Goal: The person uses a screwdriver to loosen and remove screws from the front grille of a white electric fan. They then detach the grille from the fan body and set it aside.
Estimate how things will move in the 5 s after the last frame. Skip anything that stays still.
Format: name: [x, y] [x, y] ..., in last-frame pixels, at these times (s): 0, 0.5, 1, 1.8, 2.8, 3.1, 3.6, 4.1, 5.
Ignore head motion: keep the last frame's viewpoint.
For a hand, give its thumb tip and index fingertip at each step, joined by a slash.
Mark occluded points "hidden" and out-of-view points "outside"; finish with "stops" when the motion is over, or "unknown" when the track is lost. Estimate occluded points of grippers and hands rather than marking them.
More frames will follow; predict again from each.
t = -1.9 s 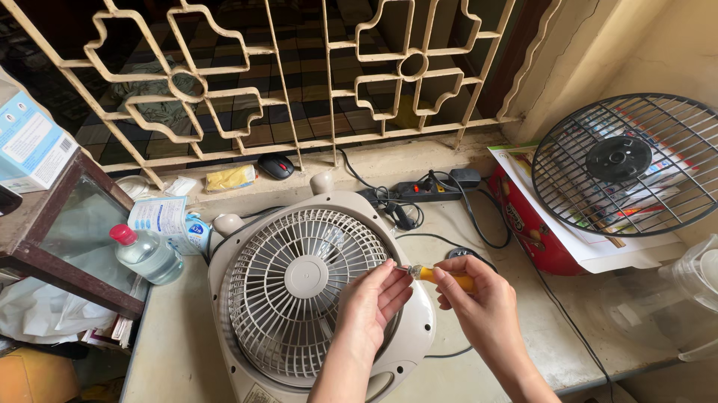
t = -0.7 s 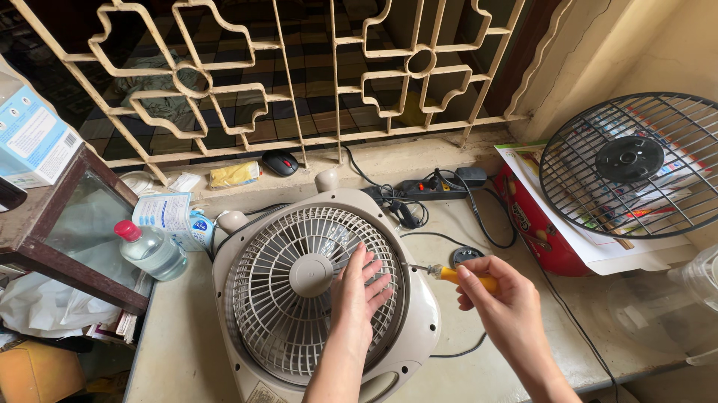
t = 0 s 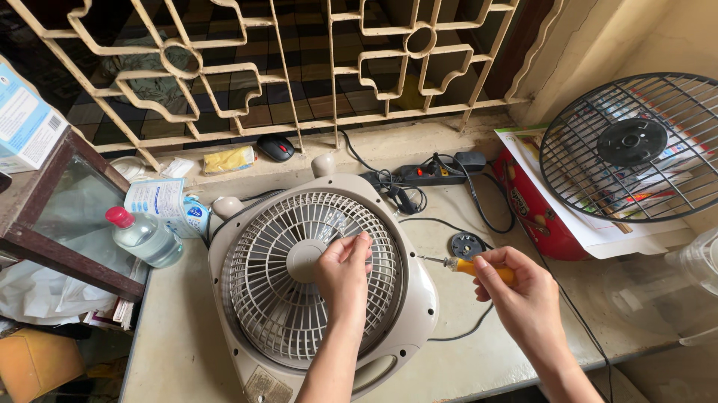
yellow-handled screwdriver: [467, 266] [480, 272] [480, 284] [449, 271] [432, 256] [427, 255] [425, 254] stops
small metal screw: [422, 256] [433, 263] [434, 277] [415, 278] hidden hidden hidden hidden hidden
left hand: [364, 235]/[369, 239] [387, 246]/[377, 231] [378, 267]/[363, 233] [381, 274]/[357, 223] stops
right hand: [477, 259]/[474, 263] [489, 265]/[489, 268] [483, 272]/[490, 283] [449, 261]/[459, 261] [424, 257]/[428, 256] [414, 256]/[426, 256] [410, 255]/[420, 255] stops

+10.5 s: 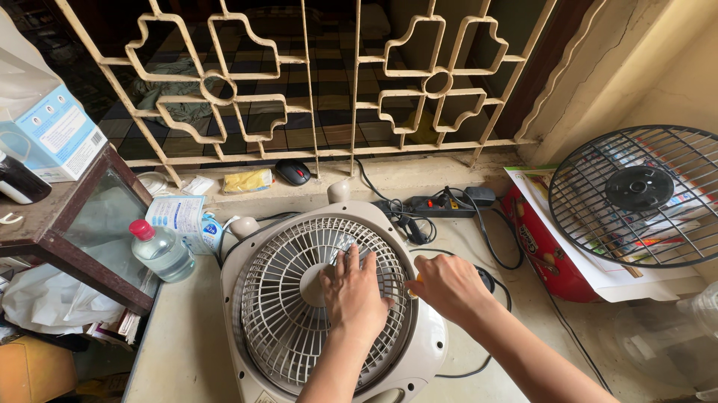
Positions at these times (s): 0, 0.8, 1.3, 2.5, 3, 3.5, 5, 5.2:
right hand: [408, 287]/[427, 276] [431, 275]/[416, 259] [411, 286]/[420, 267] [411, 291]/[410, 264] [419, 286]/[423, 270] [405, 294]/[425, 277] [415, 290]/[421, 271] [409, 293]/[422, 272]

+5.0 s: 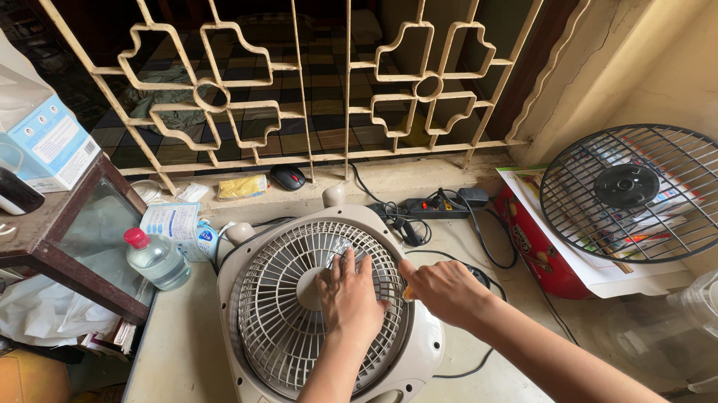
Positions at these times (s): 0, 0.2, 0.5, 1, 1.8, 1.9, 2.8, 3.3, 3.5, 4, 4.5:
right hand: [410, 292]/[415, 272] [404, 294]/[416, 273] [398, 297]/[417, 273] [402, 297]/[418, 288] [425, 289]/[410, 272] [418, 289]/[414, 274] [397, 298]/[416, 281] [403, 297]/[416, 286] [401, 300]/[409, 293] [426, 293]/[408, 274] [413, 288]/[417, 272]

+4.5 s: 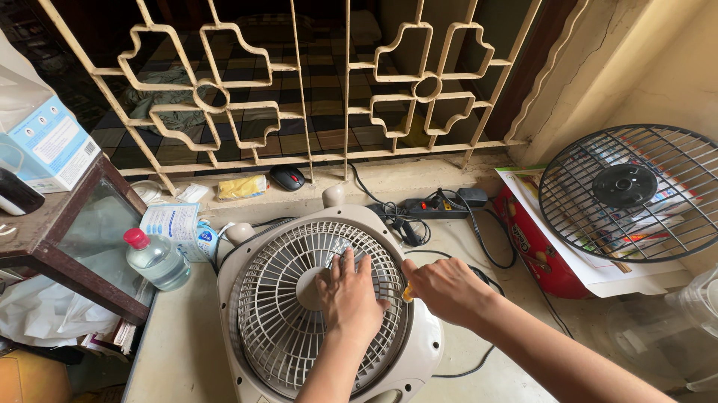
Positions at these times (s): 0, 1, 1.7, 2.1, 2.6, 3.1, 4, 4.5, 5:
right hand: [413, 288]/[417, 271] [395, 294]/[422, 286] [399, 296]/[412, 279] [424, 285]/[412, 271] [407, 293]/[410, 272] [402, 299]/[424, 288] [399, 302]/[411, 287] [419, 304]/[411, 293] [426, 290]/[417, 287]

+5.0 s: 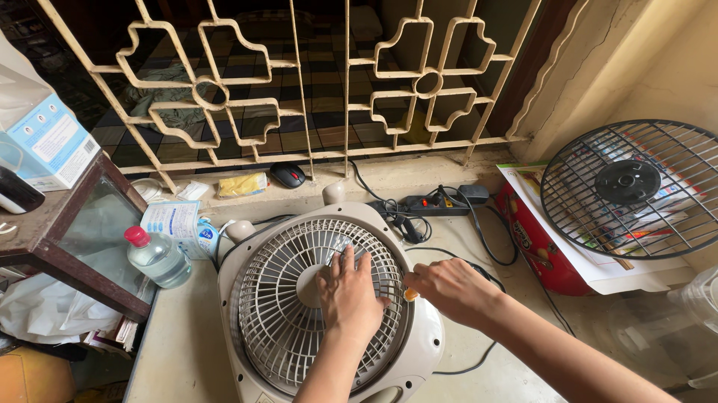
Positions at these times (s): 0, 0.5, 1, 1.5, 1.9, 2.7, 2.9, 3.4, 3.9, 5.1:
right hand: [427, 288]/[418, 285] [412, 298]/[426, 287] [409, 298]/[431, 291] [403, 295]/[434, 289] [404, 287]/[432, 287] [429, 287]/[413, 270] [429, 283]/[418, 268] [427, 280]/[416, 264] [402, 285]/[415, 264] [405, 298]/[412, 277]

